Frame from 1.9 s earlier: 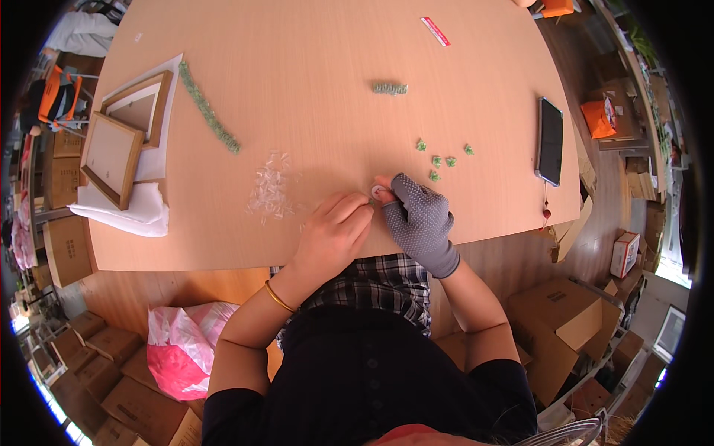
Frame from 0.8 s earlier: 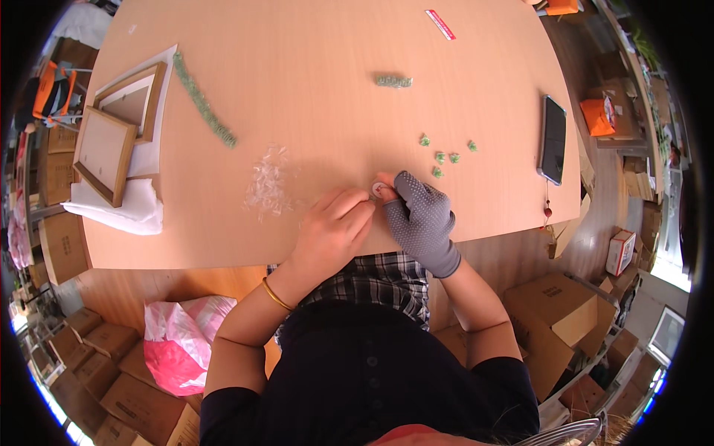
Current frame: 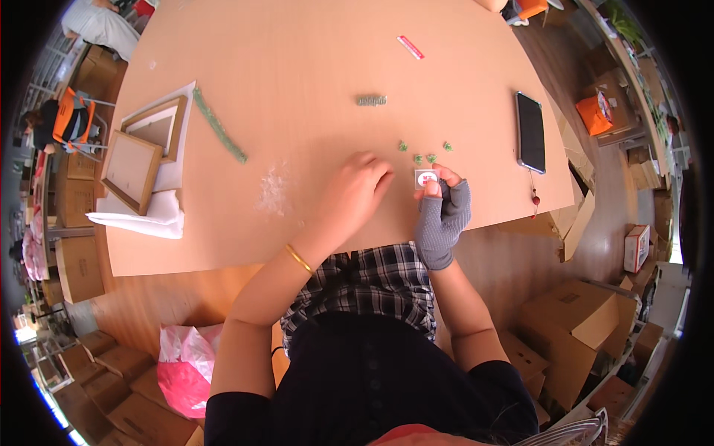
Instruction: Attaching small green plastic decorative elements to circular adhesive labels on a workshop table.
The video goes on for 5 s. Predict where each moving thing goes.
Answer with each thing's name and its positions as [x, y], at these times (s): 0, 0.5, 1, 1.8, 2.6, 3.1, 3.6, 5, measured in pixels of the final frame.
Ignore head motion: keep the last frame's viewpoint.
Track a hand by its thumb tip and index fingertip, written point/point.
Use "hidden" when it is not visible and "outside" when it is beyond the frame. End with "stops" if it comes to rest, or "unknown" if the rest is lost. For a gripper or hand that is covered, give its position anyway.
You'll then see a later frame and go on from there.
small square plate with round white label: [425, 177] [416, 176] [412, 174] [372, 176] [362, 192] stops
small green plastic piece: [381, 174] [394, 159] stops
left hand: [383, 176]/[383, 170] [355, 109]/[352, 101] [353, 150]/[350, 145] [354, 206]/[349, 197] [352, 219]/[353, 209] stops
right hand: [430, 181]/[432, 169] [421, 179]/[421, 168] [417, 176]/[416, 164] [373, 174]/[375, 166] [363, 191]/[365, 182] [362, 195]/[363, 186] stops

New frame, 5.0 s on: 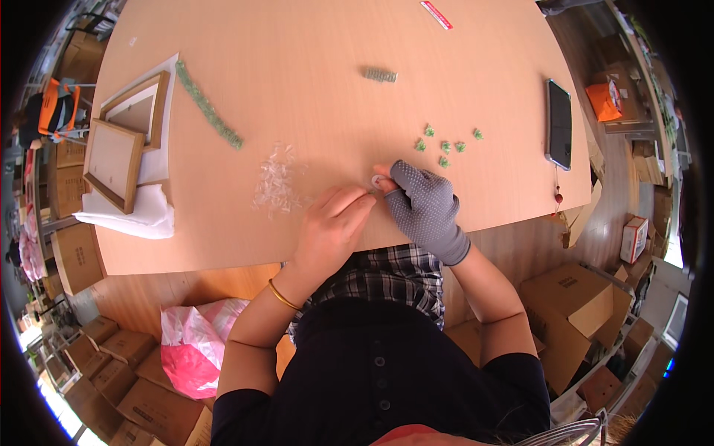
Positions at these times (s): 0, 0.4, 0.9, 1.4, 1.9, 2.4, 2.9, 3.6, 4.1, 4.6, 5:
small square plate with round white label: [378, 181] [378, 180] [377, 181] [427, 153] [423, 150] [419, 149] [410, 154] [388, 179] stops
short stack of green plastic pieces: [379, 75] [379, 75] [379, 75] [379, 75] [376, 74] [364, 70] stops
small green plastic piece: [373, 191] [373, 191] [373, 191] hidden hidden hidden hidden [416, 158] stops
small green plastic piece: hidden hidden hidden hidden hidden hidden [359, 174] [372, 190] [378, 191] stops
left hand: [364, 209]/[369, 200] [363, 211]/[369, 200] [364, 208]/[369, 198] [383, 188]/[383, 184] [357, 73]/[354, 63] [354, 115]/[345, 114] [349, 182]/[344, 170] [371, 197]/[369, 187] [373, 208]/[375, 201] stops
right hand: [379, 181]/[382, 173] [378, 181]/[381, 171] [377, 180]/[380, 171] [434, 155]/[433, 141] [430, 153]/[429, 139] [427, 151]/[426, 137] [417, 156]/[418, 141] [389, 177]/[392, 169] [388, 181]/[391, 174] stops

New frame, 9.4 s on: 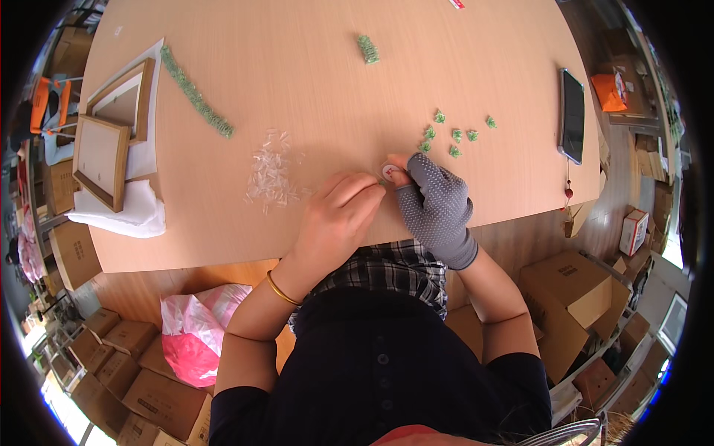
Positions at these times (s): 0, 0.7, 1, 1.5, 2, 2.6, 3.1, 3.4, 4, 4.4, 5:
small square plate with round white label: [389, 172] [385, 176] [390, 171] [385, 176] [388, 174] [433, 157] [455, 148] [448, 144] [441, 145] [408, 156] [385, 167]
short stack of green plastic pieces: [367, 49] [367, 49] [367, 49] [367, 49] [367, 49] [367, 49] [367, 49] [364, 43] [353, 58] stops
small green plastic piece: [382, 182] [381, 185] [382, 185] [382, 185] [383, 184] [384, 183] [439, 156] stops
left hand: [376, 197]/[378, 192] [374, 200]/[378, 194] [374, 200]/[376, 196] [373, 201]/[377, 195] [372, 201]/[377, 194] [373, 198]/[377, 193] [393, 99]/[382, 97] [359, 54]/[350, 50] [355, 129]/[352, 116] [370, 188]/[362, 172] [371, 195]/[374, 185]
right hand: [392, 170]/[394, 160] [386, 177]/[389, 165] [390, 170]/[391, 159] [387, 176]/[390, 168] [390, 171]/[390, 162] [441, 160]/[439, 144] [462, 154]/[460, 137] [455, 148]/[454, 132] [449, 148]/[447, 132] [414, 159]/[416, 147] [388, 166]/[394, 163]

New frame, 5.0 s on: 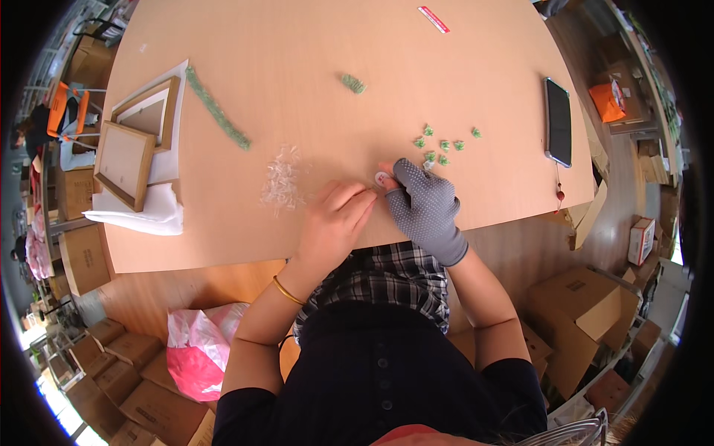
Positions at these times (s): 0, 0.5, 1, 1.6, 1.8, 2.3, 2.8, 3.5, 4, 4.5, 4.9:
small square plate with round white label: [382, 178] [382, 180] [382, 182] [381, 182] [380, 188] [379, 184] [379, 181] [376, 182] [412, 162] [445, 172] [378, 202]
small green plastic piece: [373, 188] [375, 190] [375, 191] [376, 192] [376, 195] [375, 192] [374, 190] [372, 189] [372, 190] [399, 136] [399, 136]
left hand: [370, 204]/[372, 194] [368, 207]/[372, 198] [367, 209]/[372, 198] [370, 208]/[373, 200] [367, 213]/[372, 201] [370, 207]/[373, 199] [370, 206]/[373, 199] [371, 203]/[372, 197] [369, 203]/[370, 199] [376, 120]/[377, 111] [350, 83]/[351, 77]
right hand: [385, 177]/[390, 175] [383, 179]/[385, 172] [385, 183]/[385, 171] [385, 184]/[384, 171] [383, 185]/[382, 177] [381, 185]/[383, 176] [380, 182]/[384, 176] [375, 180]/[385, 181] [419, 164]/[418, 150] [449, 179]/[450, 163] [384, 204]/[383, 199]

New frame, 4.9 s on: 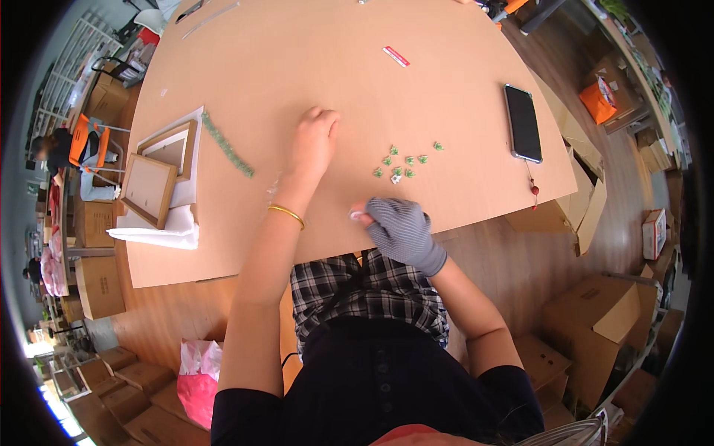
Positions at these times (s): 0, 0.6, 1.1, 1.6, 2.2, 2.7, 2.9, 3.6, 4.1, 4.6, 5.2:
small square plate with round white label: [357, 215] [367, 141] [367, 184] [366, 190] [365, 192] [366, 191] [363, 195] [371, 185] [413, 165] [391, 163] [372, 182]
small green plastic piece: hidden hidden hidden [357, 197] [359, 200] [360, 200] [359, 200] [359, 200] [392, 172] hidden hidden
left hand: [334, 121]/[334, 116] [356, 198]/[355, 194] [354, 208]/[354, 200] [358, 208]/[356, 205] [358, 212]/[357, 206] [357, 214]/[357, 207] [358, 214]/[358, 207] [358, 215]/[358, 206] [375, 162]/[379, 154] [326, 115]/[326, 109] [343, 203]/[337, 194]
right hand: [362, 216]/[361, 212] [374, 139]/[369, 139] [369, 182]/[372, 176] [367, 189]/[370, 184] [368, 192]/[372, 188] [368, 192]/[370, 187] [367, 193]/[370, 189] [375, 185]/[375, 182] [416, 165]/[418, 155] [398, 165]/[396, 157] [377, 180]/[378, 176]

